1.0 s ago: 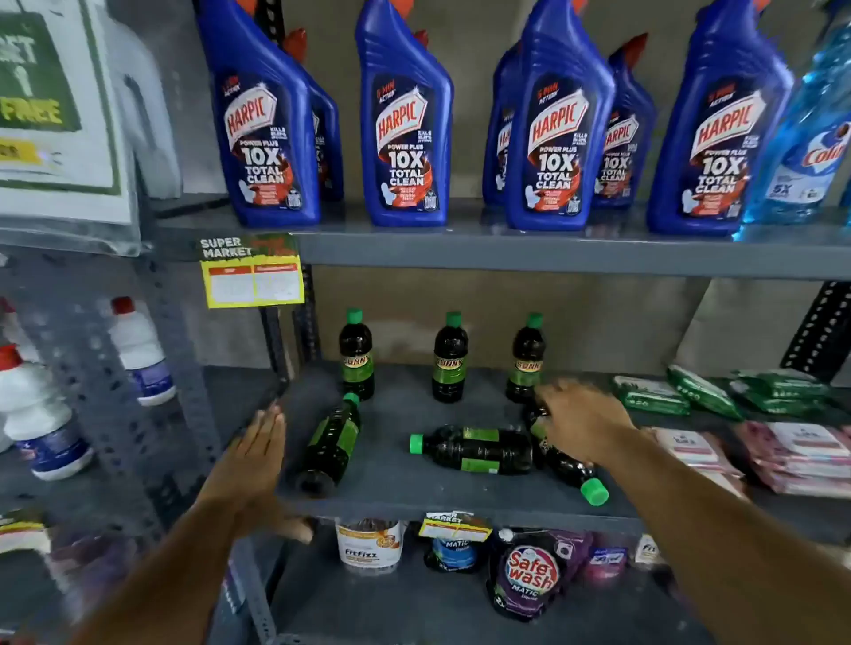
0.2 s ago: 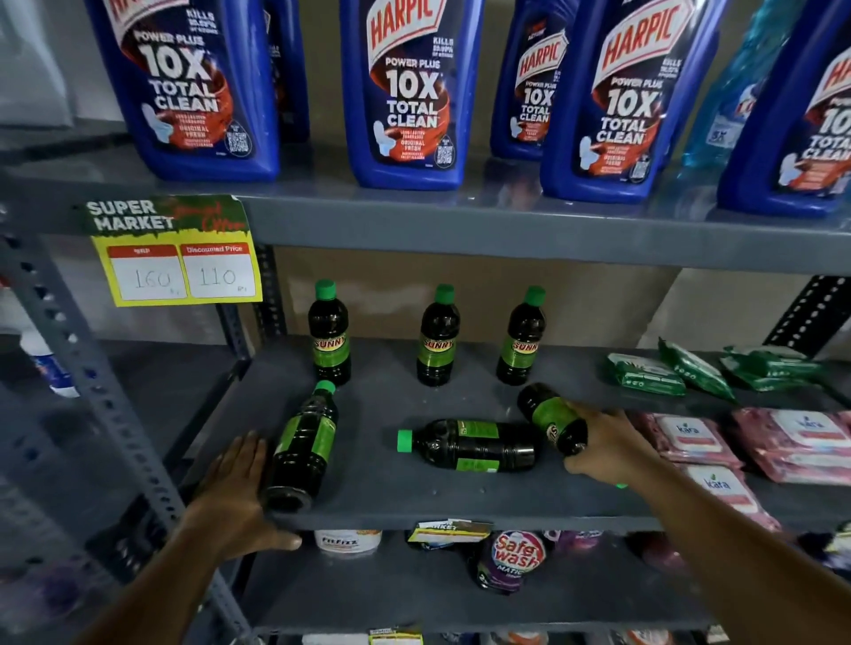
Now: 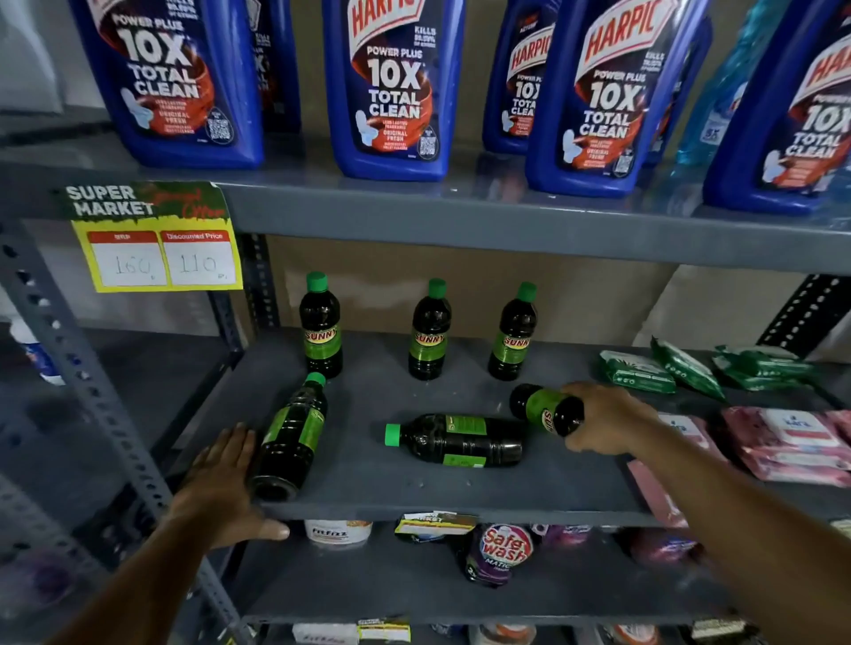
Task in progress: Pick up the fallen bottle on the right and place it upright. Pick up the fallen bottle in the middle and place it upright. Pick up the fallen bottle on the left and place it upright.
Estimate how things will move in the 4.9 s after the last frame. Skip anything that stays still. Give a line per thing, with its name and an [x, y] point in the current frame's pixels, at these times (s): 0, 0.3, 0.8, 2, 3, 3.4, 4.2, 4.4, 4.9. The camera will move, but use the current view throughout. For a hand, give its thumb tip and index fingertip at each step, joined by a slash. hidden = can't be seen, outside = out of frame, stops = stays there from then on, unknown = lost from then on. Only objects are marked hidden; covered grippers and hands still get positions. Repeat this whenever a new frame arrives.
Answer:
dark Sunny bottle with green cap: [556, 411] [553, 403] [529, 376] [539, 382] stops
dark Sunny bottle with green cap: [459, 440] [459, 440] [459, 440] [446, 438] [445, 387] [439, 382] stops
dark Sunny bottle with green cap: [290, 439] [290, 439] [290, 439] [290, 439] [290, 439] [290, 439] [294, 443] [294, 443] [313, 390]
right hand: [572, 450]/[557, 401] [581, 422]/[561, 387] [518, 358]/[536, 328] [454, 466]/[450, 400] [422, 425]/[459, 381] [411, 423]/[453, 376] [277, 424]/[331, 416] [276, 422]/[301, 421] [294, 416]/[323, 364]

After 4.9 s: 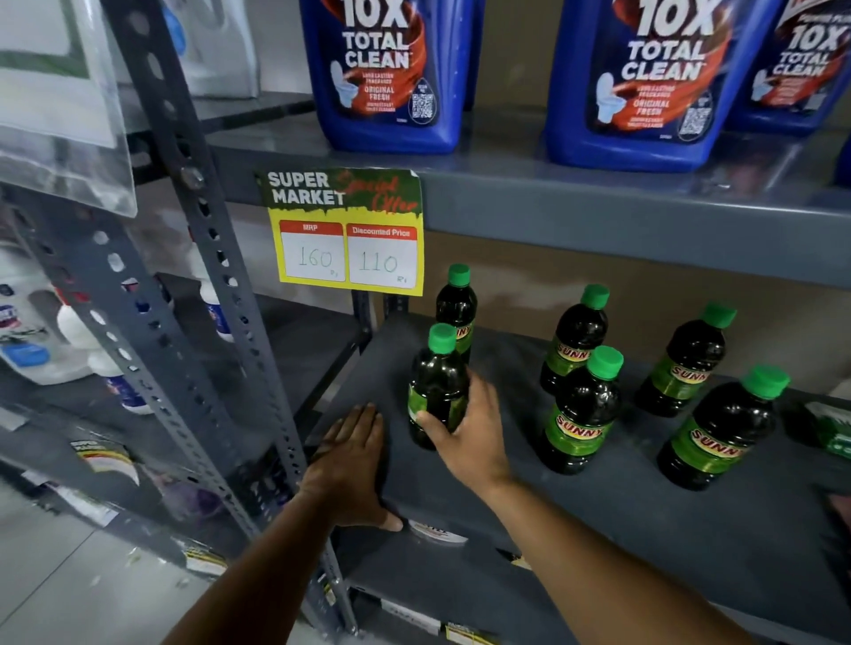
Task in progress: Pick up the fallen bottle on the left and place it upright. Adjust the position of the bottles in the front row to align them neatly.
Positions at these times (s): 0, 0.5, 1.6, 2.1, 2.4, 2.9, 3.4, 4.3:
dark Sunny bottle with green cap: [580, 414] [580, 414] [580, 414] [580, 414] [580, 414] [576, 413] [578, 437] [573, 473]
dark Sunny bottle with green cap: [437, 388] [434, 384] [432, 385] [416, 432] [407, 443] stops
right hand: [419, 415]/[453, 364] [418, 431]/[443, 376] [415, 436]/[440, 386] [404, 486]/[425, 438] [401, 504]/[441, 427] [545, 451]/[590, 401] [542, 488]/[576, 450] [662, 456]/[751, 427]

